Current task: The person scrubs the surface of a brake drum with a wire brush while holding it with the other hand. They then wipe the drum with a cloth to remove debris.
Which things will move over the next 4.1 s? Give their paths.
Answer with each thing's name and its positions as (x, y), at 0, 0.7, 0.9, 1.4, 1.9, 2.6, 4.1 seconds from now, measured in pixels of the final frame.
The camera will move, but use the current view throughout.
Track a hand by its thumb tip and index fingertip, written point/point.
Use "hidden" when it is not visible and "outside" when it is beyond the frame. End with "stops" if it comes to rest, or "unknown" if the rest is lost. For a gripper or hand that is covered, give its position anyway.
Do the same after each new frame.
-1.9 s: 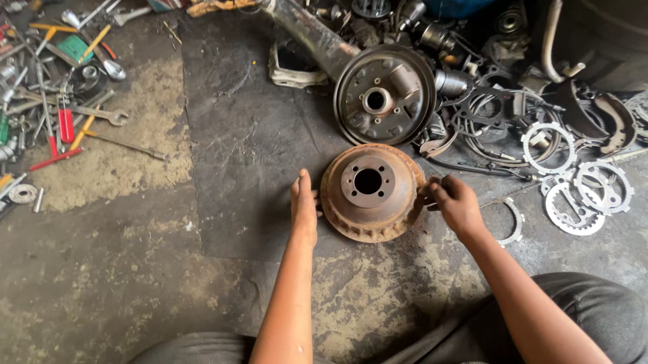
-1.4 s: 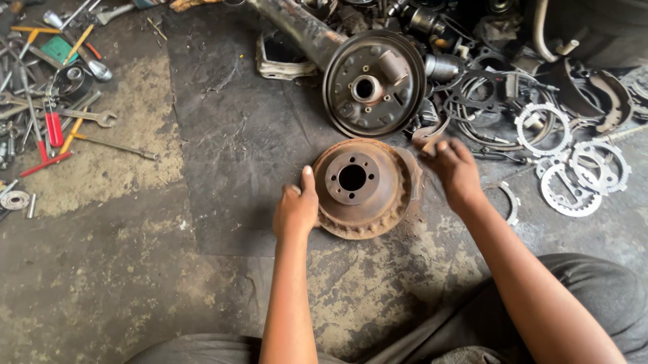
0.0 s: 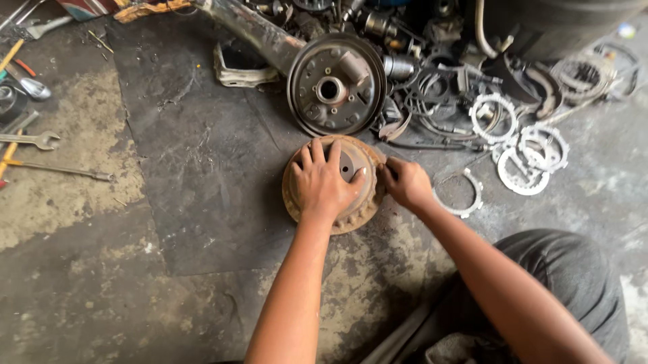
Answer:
small folded piece of sandpaper: (385, 168) (387, 173) (380, 157) (384, 168) (377, 150) (381, 152) (395, 170)
right hand: (381, 168)/(389, 173) (384, 171)/(392, 176) (381, 162)/(390, 166) (380, 166)/(390, 168) (375, 153)/(383, 153) (375, 153)/(387, 156) (387, 171)/(396, 174)

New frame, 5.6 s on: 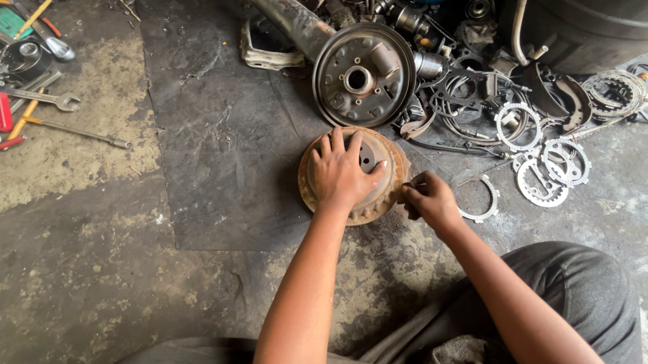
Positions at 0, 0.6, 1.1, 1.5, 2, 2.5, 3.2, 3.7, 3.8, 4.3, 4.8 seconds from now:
small folded piece of sandpaper: (403, 194) (395, 197) (393, 205) (403, 188) (399, 192) (398, 188) (395, 197) (391, 198) (410, 187) (425, 163) (401, 173)
left hand: (383, 166)/(357, 131) (382, 164)/(359, 130) (382, 169)/(358, 132) (379, 167)/(355, 133) (377, 165)/(355, 131) (379, 170)/(355, 133) (383, 166)/(359, 134) (379, 168)/(357, 138) (379, 170)/(356, 137) (313, 136)/(287, 118) (290, 139)/(284, 168)
right hand: (406, 189)/(410, 189) (397, 187)/(405, 191) (396, 191)/(403, 192) (395, 192)/(405, 199) (391, 192)/(401, 198) (395, 187)/(404, 192) (398, 187)/(408, 191) (396, 191)/(401, 193) (413, 175)/(416, 180) (433, 148)/(429, 152) (409, 159)/(408, 164)

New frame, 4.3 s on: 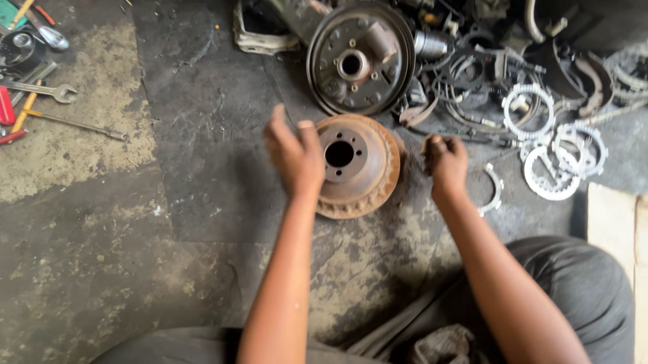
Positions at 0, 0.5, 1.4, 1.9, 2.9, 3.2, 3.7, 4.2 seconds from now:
rusty brake drum: (348, 166) (345, 166) (359, 172) (348, 182) (344, 167) (341, 171) (344, 172) (351, 174)
small folded piece of sandpaper: (428, 152) (402, 163) (411, 128) (435, 159) (402, 166) (401, 173) (401, 154) (408, 161)
left hand: (306, 126)/(280, 108) (289, 129)/(285, 157) (292, 179)/(298, 196) (357, 150)/(343, 133) (381, 134)/(352, 100) (387, 136)/(350, 99) (386, 144)/(352, 104) (394, 140)/(359, 102)
right hand: (437, 136)/(432, 141) (410, 148)/(410, 153) (435, 126)/(426, 126) (435, 147)/(430, 153) (402, 162)/(408, 160) (402, 164)/(409, 163) (401, 157)/(410, 156) (406, 159)/(414, 157)

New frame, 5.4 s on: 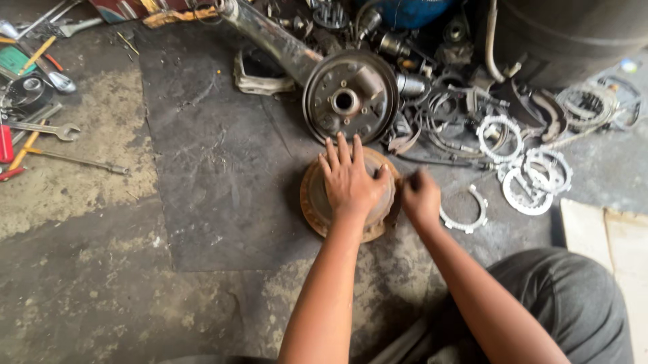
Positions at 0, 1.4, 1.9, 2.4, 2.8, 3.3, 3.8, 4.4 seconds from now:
rusty brake drum: (351, 194) (351, 191) (351, 198) (359, 195) (366, 193) (368, 193) (349, 208) (340, 204)
small folded piece of sandpaper: (407, 183) (404, 200) (404, 198) (422, 211) (468, 210) (436, 213) (444, 176) (425, 193)
left hand: (385, 166)/(353, 133) (385, 171)/(353, 138) (386, 174)/(354, 139) (379, 189)/(358, 159) (364, 215)/(361, 179) (381, 208)/(366, 186) (376, 209)/(350, 210) (369, 195)/(341, 199)
right hand: (400, 173)/(410, 176) (403, 203)/(409, 203) (402, 197)/(411, 197) (426, 209)/(425, 208) (478, 203)/(475, 205) (439, 207)/(440, 210) (449, 168)/(444, 173) (428, 188)/(430, 187)

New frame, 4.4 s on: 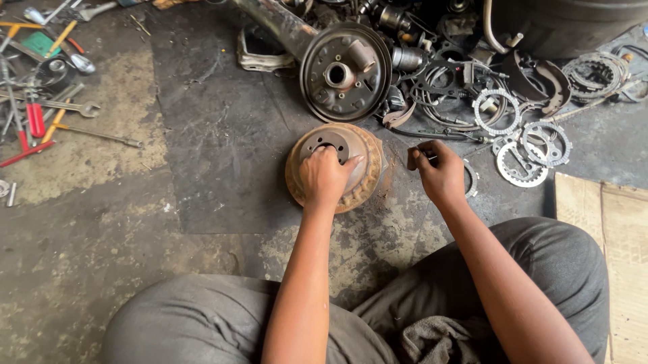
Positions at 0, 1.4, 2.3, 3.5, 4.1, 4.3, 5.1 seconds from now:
rusty brake drum: (334, 167) (335, 150) (336, 152) (335, 159) (330, 156) (331, 151) (337, 154)
small folded piece of sandpaper: (414, 158) (386, 134) (391, 147) (395, 167) (424, 109) (413, 121) (403, 115)
left hand: (361, 159)/(336, 163) (357, 112)/(332, 86) (353, 118)/(339, 86) (351, 122)/(336, 93) (345, 121)/(330, 96) (342, 119)/(327, 96) (396, 116)/(393, 111)
right hand: (416, 153)/(419, 153) (381, 138)/(389, 134) (384, 144)/(397, 146) (394, 168)/(400, 166) (432, 110)/(426, 103) (422, 119)/(417, 117) (409, 120)/(405, 117)

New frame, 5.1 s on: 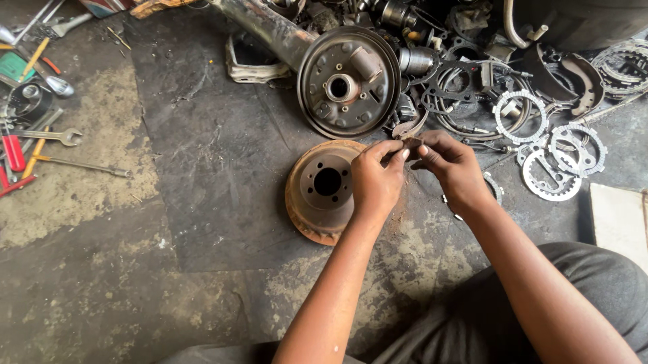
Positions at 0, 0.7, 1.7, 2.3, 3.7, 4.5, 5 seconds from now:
small folded piece of sandpaper: (412, 145) (409, 159) (392, 163) (394, 189) (396, 191) (420, 196) (444, 153)
left hand: (404, 150)/(400, 142) (375, 155)/(374, 142) (373, 152)/(351, 115) (371, 148)/(348, 115) (358, 141)/(340, 114) (348, 163)/(340, 149) (364, 187)/(329, 136)
right hand: (420, 150)/(415, 146) (412, 157)/(409, 159) (393, 169)/(403, 177) (389, 185)/(399, 191) (393, 185)/(403, 194) (412, 192)/(426, 198) (446, 142)/(446, 162)

